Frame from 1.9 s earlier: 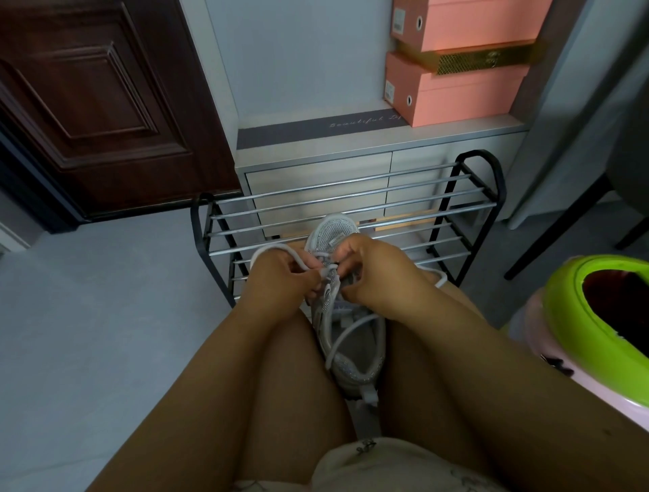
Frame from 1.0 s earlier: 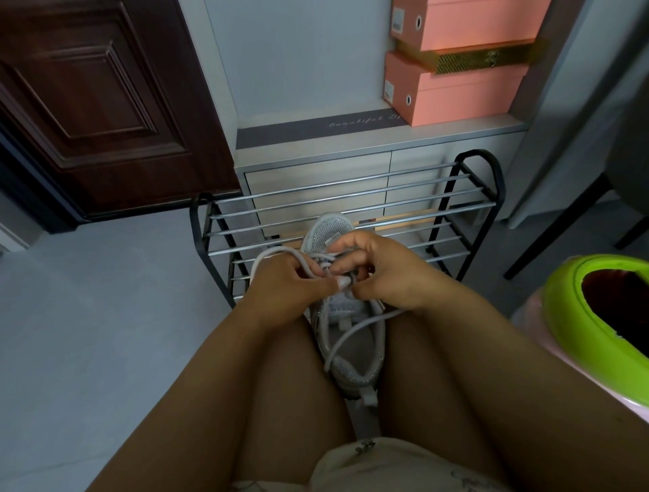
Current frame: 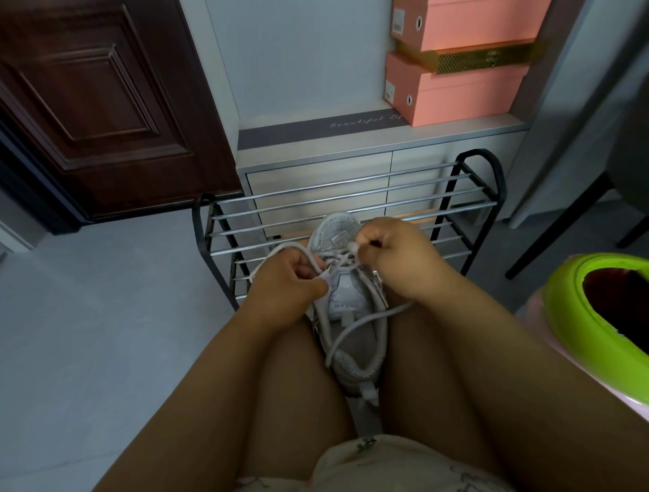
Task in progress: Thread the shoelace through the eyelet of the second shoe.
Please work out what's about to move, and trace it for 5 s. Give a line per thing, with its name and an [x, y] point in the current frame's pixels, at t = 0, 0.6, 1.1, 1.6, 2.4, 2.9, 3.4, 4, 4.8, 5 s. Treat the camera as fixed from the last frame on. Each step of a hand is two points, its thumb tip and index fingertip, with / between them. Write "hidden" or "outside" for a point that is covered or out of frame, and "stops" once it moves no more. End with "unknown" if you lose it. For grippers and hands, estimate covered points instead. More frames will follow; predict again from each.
grey sparkly sneaker: [347, 304] [346, 305] [347, 305] [345, 310] [346, 305] [346, 304] [348, 304] [357, 323] stops
light grey shoelace: [340, 260] [345, 256] [331, 267] [327, 273] [332, 260] [408, 191] [332, 281] [424, 245] [393, 252] [362, 223]
left hand: [326, 281]/[326, 265] [321, 286]/[327, 270] [325, 284]/[325, 269] [323, 283]/[322, 266] [316, 286]/[319, 268] [317, 283]/[317, 262] [314, 284]/[325, 256] [392, 277]/[392, 275] [391, 231]/[409, 257] [352, 181]/[369, 207]
right hand: [353, 247]/[359, 258] [361, 234]/[366, 252] [333, 259]/[340, 267] [329, 279]/[328, 271] [340, 260]/[343, 271] [412, 176]/[413, 208] [343, 255]/[359, 268] [409, 194]/[416, 202] [413, 183]/[395, 213] [375, 222]/[368, 238]

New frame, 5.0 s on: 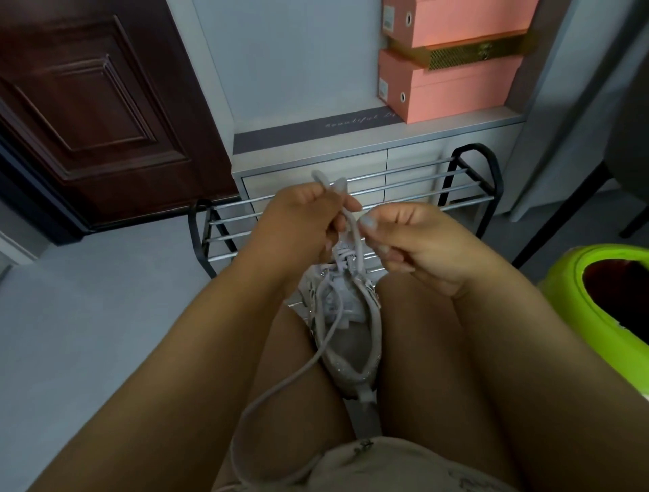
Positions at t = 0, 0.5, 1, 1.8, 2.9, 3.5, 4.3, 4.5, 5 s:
light grey shoelace: [351, 225] [372, 176] [384, 233] [360, 250] [337, 265] [362, 271] [370, 282] [362, 281] [306, 207]
left hand: [339, 183]/[357, 208] [348, 216]/[342, 246] [361, 281]/[360, 285] [357, 288]/[354, 279] [314, 254]/[318, 251] [366, 277]/[356, 289] [375, 271]/[355, 296] [357, 278]/[357, 291] [278, 202]/[297, 213]
right hand: [363, 224]/[357, 240] [382, 214]/[379, 219] [373, 247]/[375, 241] [364, 273]/[361, 264] [367, 287]/[364, 262] [375, 300]/[365, 263] [380, 300]/[364, 263] [379, 301]/[366, 266] [378, 300]/[362, 260]

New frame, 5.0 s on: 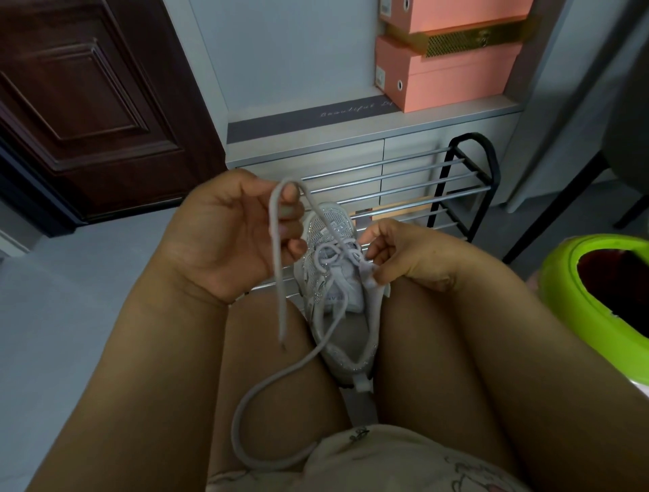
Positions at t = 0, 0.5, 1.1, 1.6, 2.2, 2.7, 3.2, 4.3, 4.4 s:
grey sparkly sneaker: [343, 294] [341, 301] [341, 301] [332, 301] [335, 308] stops
light grey shoelace: [299, 193] [275, 224] [317, 232] [294, 243] [311, 259] [310, 258] [309, 260] [313, 262] [314, 264]
left hand: [271, 188]/[290, 200] [251, 127]/[267, 141] [307, 228]/[317, 235] [268, 216]/[269, 209] [315, 264]/[317, 261] [309, 265]/[312, 265] [311, 266]/[316, 264] [325, 269]/[317, 274] [333, 276]/[327, 268]
right hand: [374, 289]/[357, 249] [318, 273]/[307, 250] [321, 242]/[328, 248] [324, 297]/[320, 283] [317, 284]/[333, 292] [326, 285]/[324, 278] [330, 298]/[315, 284] [322, 294]/[325, 288] [327, 291]/[329, 287]

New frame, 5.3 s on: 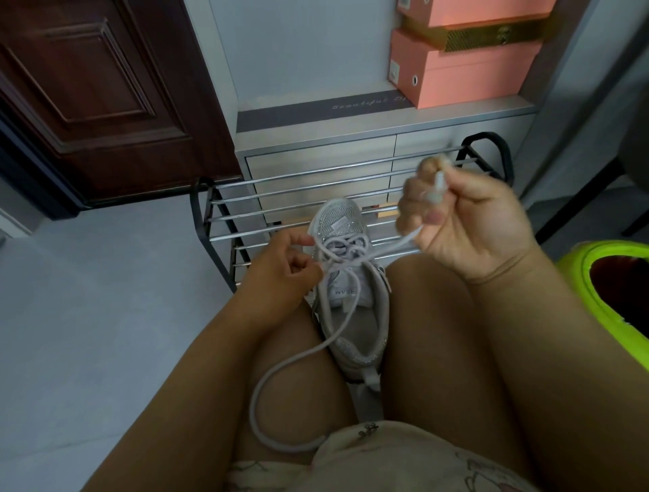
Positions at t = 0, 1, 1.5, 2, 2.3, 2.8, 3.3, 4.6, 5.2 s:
grey sparkly sneaker: [349, 290] [345, 261] [343, 257] [351, 293] [351, 293] [351, 293] [361, 290] [356, 274] [358, 275]
light grey shoelace: [375, 252] [281, 384] [301, 353] [322, 328] [363, 245] [351, 210] [371, 199] [364, 226] [366, 230]
left hand: [322, 261]/[317, 243] [322, 262]/[322, 265] [320, 271]/[341, 280] [320, 300]/[322, 294] [329, 266]/[334, 265] [346, 176]/[352, 208] [372, 248]/[371, 272] [370, 273]/[382, 272] [371, 270]/[380, 273]
right hand: [428, 168]/[430, 181] [273, 378]/[273, 380] [334, 336]/[328, 329] [343, 288]/[347, 287] [375, 203]/[373, 182] [361, 229]/[352, 242] [387, 223]/[382, 229] [367, 254]/[366, 254] [366, 261]/[376, 263]

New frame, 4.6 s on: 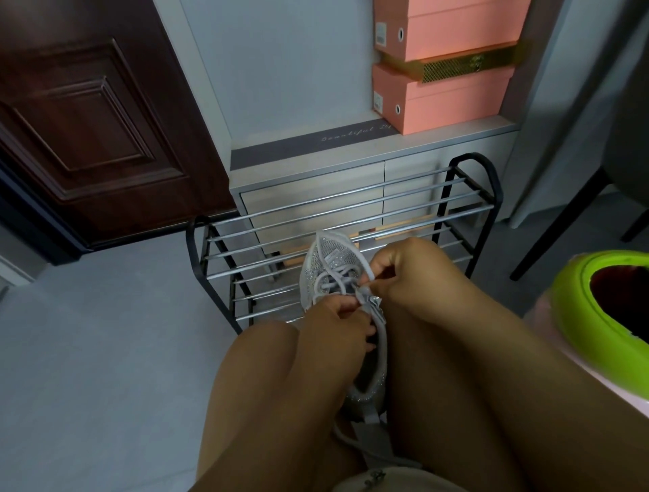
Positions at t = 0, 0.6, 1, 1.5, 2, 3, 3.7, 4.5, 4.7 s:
grey sparkly sneaker: [350, 309] [351, 311] [351, 319] [350, 322] [356, 320] [353, 317] [348, 323] stops
light grey shoelace: [355, 259] [358, 263] [362, 277] [346, 286] [353, 287] [364, 299] [329, 333] [346, 300] [351, 302]
left hand: [365, 305]/[377, 304] [366, 302]/[375, 305] [355, 304]/[361, 308] [341, 310]/[350, 325] [372, 301]/[361, 310] [366, 295]/[354, 326] [307, 358]/[305, 368] [327, 317]/[328, 310] [331, 337]/[331, 329]
right hand: [361, 286]/[360, 286] [360, 294]/[370, 295] [360, 321]/[355, 295] [374, 317]/[368, 290] [382, 320]/[366, 292] [377, 317]/[367, 292] [384, 315]/[369, 286] [380, 323]/[372, 304] [365, 274]/[366, 268]

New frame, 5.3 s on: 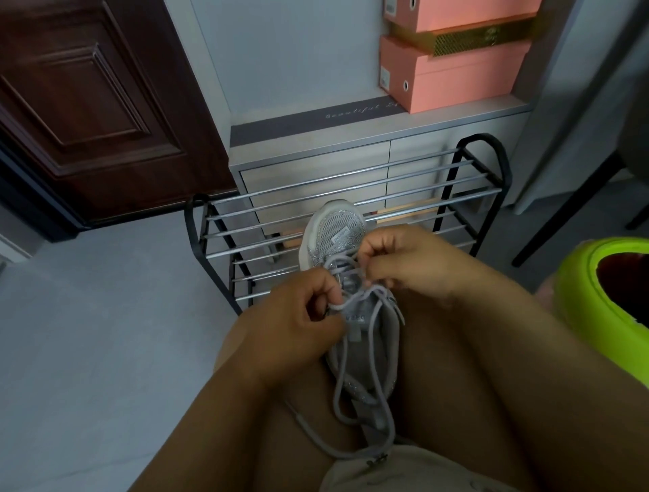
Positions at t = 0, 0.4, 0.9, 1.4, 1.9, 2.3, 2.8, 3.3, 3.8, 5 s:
light grey shoelace: [355, 288] [352, 287] [349, 286] [351, 285] [354, 282] [352, 283] [348, 272] stops
left hand: [344, 321]/[341, 310] [334, 303]/[320, 307] [334, 251]/[323, 269] [359, 258]/[340, 273] [345, 272]/[343, 283] [346, 261]/[326, 283] [349, 265]/[327, 267] [331, 281]/[323, 260] [322, 276]/[321, 244] [331, 288]/[330, 277]
right hand: [363, 273]/[362, 275] [371, 275]/[375, 275] [367, 287]/[368, 287] [366, 291]/[363, 290] [378, 288]/[373, 286] [382, 288]/[376, 284] [370, 264]/[373, 264] [353, 260]/[350, 256] [359, 265]/[374, 267] [359, 265]/[369, 268]

